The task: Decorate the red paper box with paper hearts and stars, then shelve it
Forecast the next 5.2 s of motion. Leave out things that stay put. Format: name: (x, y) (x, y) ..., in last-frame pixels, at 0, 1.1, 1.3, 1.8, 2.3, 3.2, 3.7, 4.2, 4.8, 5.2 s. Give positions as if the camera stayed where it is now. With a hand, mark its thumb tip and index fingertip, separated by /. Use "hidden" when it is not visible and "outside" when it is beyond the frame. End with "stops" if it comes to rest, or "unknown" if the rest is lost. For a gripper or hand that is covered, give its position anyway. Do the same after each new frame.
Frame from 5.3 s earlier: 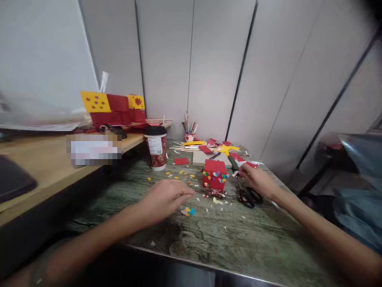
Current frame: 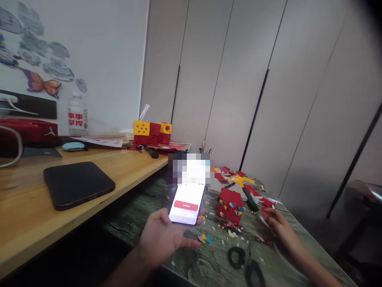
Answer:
smartphone with lit screen: (189, 194) (148, 204) (145, 203) (147, 202) (146, 201) (141, 190) stops
white tape roll: (285, 258) (290, 260) (291, 261) (291, 252) (294, 256) (293, 255) (288, 241) (274, 237) (258, 232) (248, 227)
left hand: (172, 222)/(195, 205) (146, 189)/(150, 199) (138, 186)/(141, 197) (152, 216)/(157, 208) (148, 212)/(128, 188) (137, 201)/(132, 188) (175, 215)/(176, 197) (233, 224)/(236, 213) (258, 204)/(256, 204) (259, 208)/(255, 206)
right hand: (266, 217)/(264, 212) (262, 220)/(263, 227) (264, 218)/(265, 226) (269, 212)/(269, 224) (269, 211)/(269, 224) (267, 211)/(268, 225) (276, 204)/(279, 221) unknown

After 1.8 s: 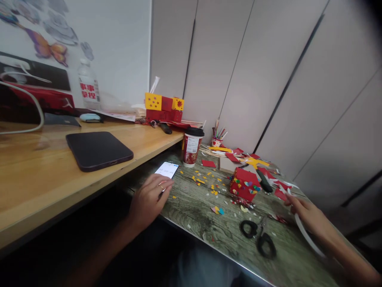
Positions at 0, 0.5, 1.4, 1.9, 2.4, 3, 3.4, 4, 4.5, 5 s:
smartphone with lit screen: (164, 174) (162, 173) (157, 164) stops
white tape roll: (307, 233) (310, 236) (311, 236) (311, 224) (297, 218) (279, 212) (269, 207) (274, 215) hidden hidden
left hand: (170, 187)/(174, 180) (165, 183)/(145, 161) (153, 173)/(148, 161) (190, 188)/(191, 173) (252, 201)/(256, 192) (284, 186)/(281, 185) (287, 190)/(280, 187) (298, 210)/(290, 202) (307, 218)/(303, 218) (312, 220)/(304, 225)
right hand: (288, 195)/(285, 206) (289, 194)/(285, 206) (287, 194)/(285, 206) (304, 188)/(303, 204) unknown

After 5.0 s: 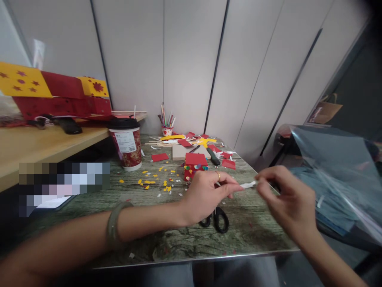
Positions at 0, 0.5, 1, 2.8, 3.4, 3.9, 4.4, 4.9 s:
black-handled scissors: (215, 217) (215, 217) (215, 217) (270, 220) (267, 210) (266, 211) (276, 211) (269, 219)
white tape roll: hidden hidden hidden (211, 191) (218, 205) (217, 205) (218, 203) (218, 202)
left hand: (243, 186)/(239, 192) (240, 182)/(240, 182) (244, 189)/(247, 187) (237, 168)/(239, 168) (245, 179)/(246, 179) (246, 182)/(246, 182) (247, 178)/(246, 180) (247, 176)/(247, 177)
right hand: (268, 176)/(266, 180) (256, 186)/(257, 179) (251, 191)/(247, 187) (267, 215)/(261, 211) (269, 218)/(255, 204) (263, 218)/(255, 204) (267, 222)/(266, 206) (261, 233)/(261, 217)

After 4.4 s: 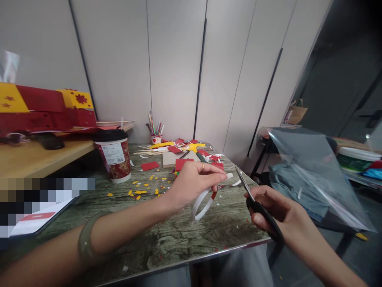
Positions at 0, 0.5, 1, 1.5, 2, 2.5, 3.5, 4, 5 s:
black-handled scissors: (255, 204) (249, 212) (249, 210) (275, 203) (279, 216) (287, 221) (287, 224) (275, 221) (252, 211)
white tape roll: (205, 203) (205, 202) (205, 201) (208, 196) (215, 177) (220, 184) (240, 191) (232, 182) (232, 182)
small piece of white tape: hidden (232, 174) (232, 172) (259, 168) (260, 183) (268, 185) (271, 190) (255, 186) (229, 170)
left hand: (228, 177)/(228, 179) (228, 176)/(229, 176) (228, 175)/(229, 177) (230, 174)/(229, 176) (242, 189)/(235, 188) (233, 169)/(237, 178) (234, 181)/(247, 179) (262, 182)/(257, 187) (230, 169)/(230, 174)
right hand: (247, 214)/(248, 201) (242, 225)/(242, 211) (240, 220)/(244, 206) (264, 210)/(268, 197) (273, 225)/(276, 213) (280, 227)/(282, 214) (280, 227)/(282, 217) (271, 228)/(271, 215) (257, 220)/(252, 204)

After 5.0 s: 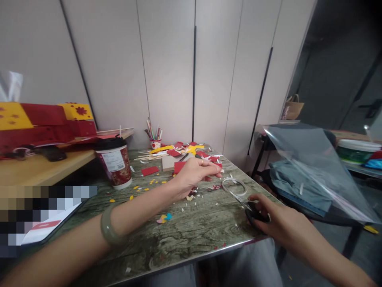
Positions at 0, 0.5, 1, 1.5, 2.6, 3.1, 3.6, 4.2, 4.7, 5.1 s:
black-handled scissors: (249, 209) (219, 199) stops
small piece of white tape: (222, 170) (213, 180) (189, 175) (216, 189) (188, 197) (187, 190) (187, 190) hidden hidden hidden
blue paper heart: (168, 216) (168, 216) (168, 216) (169, 217) hidden (182, 189) (183, 189) (187, 187) (184, 187) (185, 196)
left hand: (223, 169)/(223, 173) (210, 179)/(213, 183) (186, 174)/(190, 182) (166, 224)/(168, 220) (184, 197)/(184, 196) (182, 190)/(183, 190) (185, 192)/(182, 187) (185, 191)/(187, 184) (183, 188)/(183, 186) (185, 194)/(186, 193)
right hand: (255, 217)/(249, 202) (220, 184)/(218, 181) (194, 178)/(194, 178) (215, 189)/(218, 185) (187, 196)/(191, 201) (186, 189)/(189, 191) (186, 189)/(189, 191) (189, 188)/(191, 188) (191, 189)/(191, 189) (200, 206)/(187, 205)

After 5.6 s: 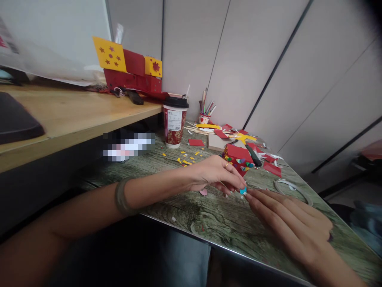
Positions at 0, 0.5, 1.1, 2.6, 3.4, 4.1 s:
blue paper heart: (243, 191) (242, 191) (240, 191) (247, 181) (246, 181) (241, 184)
left hand: (247, 188)/(247, 188) (245, 189)/(244, 189) (244, 189)/(243, 189) (249, 183)/(245, 180) (248, 178)/(247, 179) (239, 186)/(241, 180)
right hand: (269, 216)/(245, 203) (262, 215)/(242, 204) (254, 207)/(242, 199) (251, 185)/(251, 186) (253, 191)/(249, 189) (247, 191)/(246, 193)

